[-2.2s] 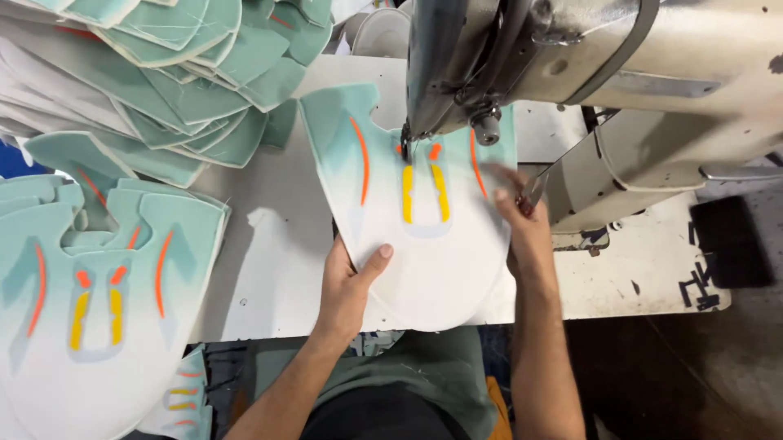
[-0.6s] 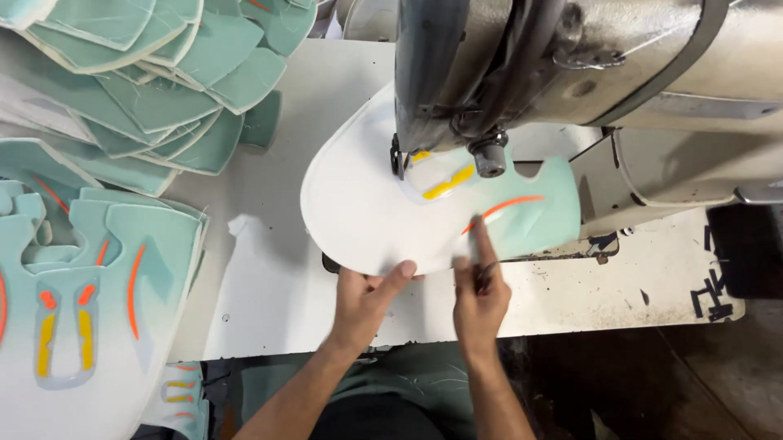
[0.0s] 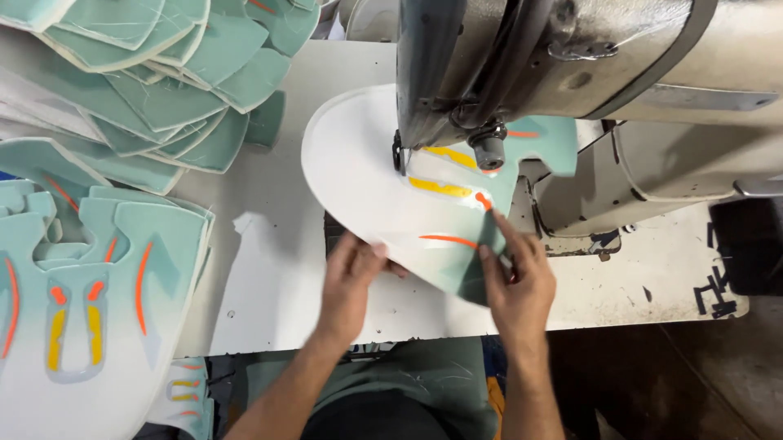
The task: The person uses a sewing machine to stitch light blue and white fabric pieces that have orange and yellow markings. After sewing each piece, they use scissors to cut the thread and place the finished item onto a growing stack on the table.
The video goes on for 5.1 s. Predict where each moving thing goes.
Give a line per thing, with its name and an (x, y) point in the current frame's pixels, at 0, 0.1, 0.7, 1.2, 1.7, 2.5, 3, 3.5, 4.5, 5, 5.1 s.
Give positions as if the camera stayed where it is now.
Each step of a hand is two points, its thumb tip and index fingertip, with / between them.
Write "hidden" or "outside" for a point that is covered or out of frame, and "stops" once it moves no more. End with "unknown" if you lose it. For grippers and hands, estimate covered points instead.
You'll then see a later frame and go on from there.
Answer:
light blue and white fabric shoe upper: (434, 189) (436, 192) (425, 230) (397, 201) (394, 169) (370, 184) (370, 184) (370, 184) (370, 184) (346, 105) (325, 83)
light blue and white fabric shoe upper: (83, 328) (83, 328) (83, 328) (83, 328) (83, 328) (216, 329) (403, 277) (420, 265) (412, 230) stops
red-handled thread scissors: (507, 259) (512, 256) (539, 237) (536, 207) (481, 262) (415, 329) (509, 288) (532, 258) (566, 131) hidden hidden
left hand: (381, 248)/(391, 228) (412, 285)/(408, 250) (315, 267)/(300, 236) (301, 219)/(289, 193) (237, 236)/(228, 219) (167, 320)/(113, 300) (340, 282)/(342, 258) (355, 258)/(346, 227) (273, 125)/(237, 88) (335, 100)/(327, 50) (320, 79)/(309, 25)
right hand: (479, 250)/(493, 216) (464, 266)/(482, 230) (508, 234)/(525, 216) (496, 199)/(501, 199) (545, 191)/(537, 193) (413, 330)/(403, 332) (472, 281)/(473, 266) (489, 251)/(494, 237) (569, 123)/(580, 114) (446, 118)/(432, 102) (455, 132)/(450, 122)

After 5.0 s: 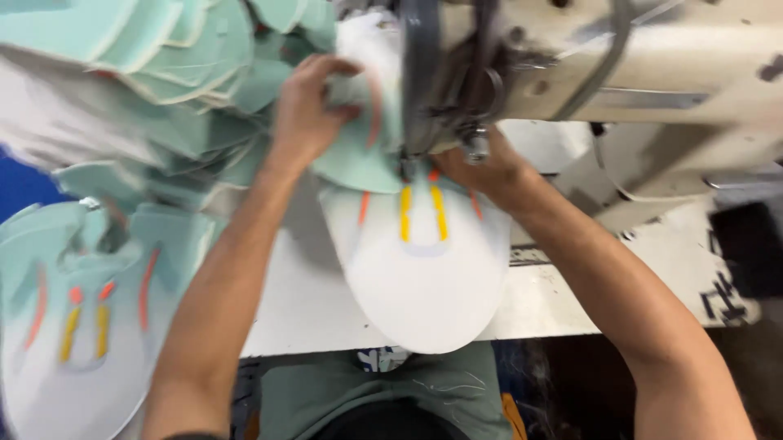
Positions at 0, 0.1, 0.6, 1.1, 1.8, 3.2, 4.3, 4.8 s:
light blue and white fabric shoe upper: (365, 116) (347, 96) hidden hidden (127, 44) stops
light blue and white fabric shoe upper: (422, 232) (422, 232) (467, 207) (474, 182) (422, 225) (425, 185) (437, 179) (399, 269)
red-handled thread scissors: hidden hidden hidden hidden (526, 220) (533, 201) hidden hidden
left hand: (354, 114)/(348, 71) (342, 96)/(334, 50) (263, 212)/(239, 187) (370, 306)/(377, 284) (386, 274)/(380, 249) (364, 201)/(367, 184) (390, 167)/(371, 148) (344, 294)/(329, 282)
right hand: (453, 129)/(441, 115) (462, 143)/(457, 133) (518, 274)/(518, 266) (514, 272)/(506, 261) (482, 216)/(485, 194) (495, 191)/(503, 172) unknown

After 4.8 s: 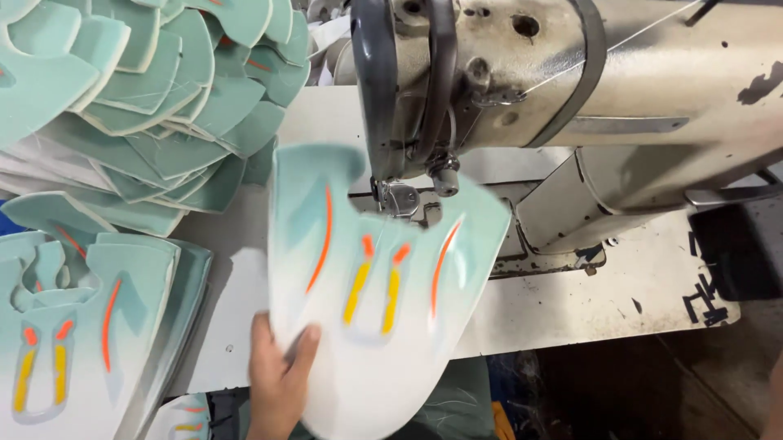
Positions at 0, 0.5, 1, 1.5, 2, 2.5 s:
light blue and white fabric shoe upper: (373, 293) (335, 310) (347, 288) stops
left hand: (315, 325)/(300, 312) (282, 342)/(255, 328) (261, 347)/(237, 325) (258, 346)/(245, 330) (254, 347)/(248, 335) (255, 344)/(252, 334)

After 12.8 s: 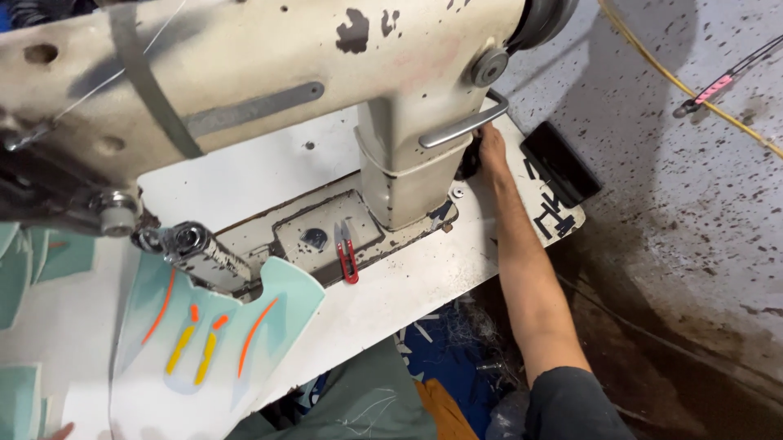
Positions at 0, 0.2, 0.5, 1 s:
bobbin with white thread: hidden (518, 140) (389, 307) (381, 379)
right hand: (487, 116)/(475, 137) (536, 132)/(510, 152) (399, 333)/(391, 303) (541, 144)/(515, 129)

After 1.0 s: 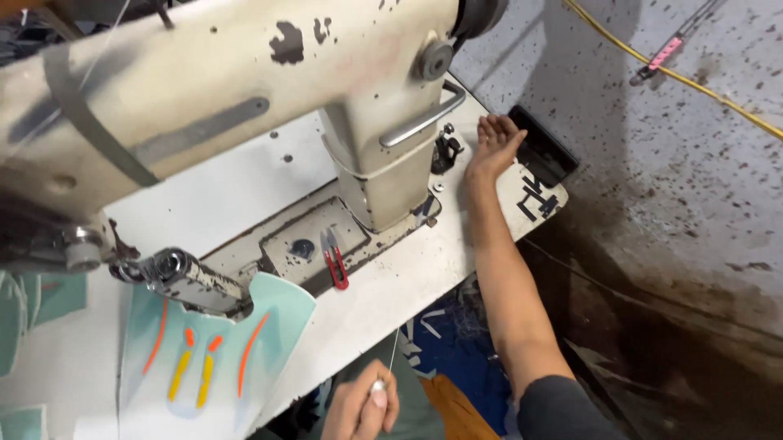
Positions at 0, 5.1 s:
right hand: (519, 132)/(493, 119) (469, 121)/(451, 119)

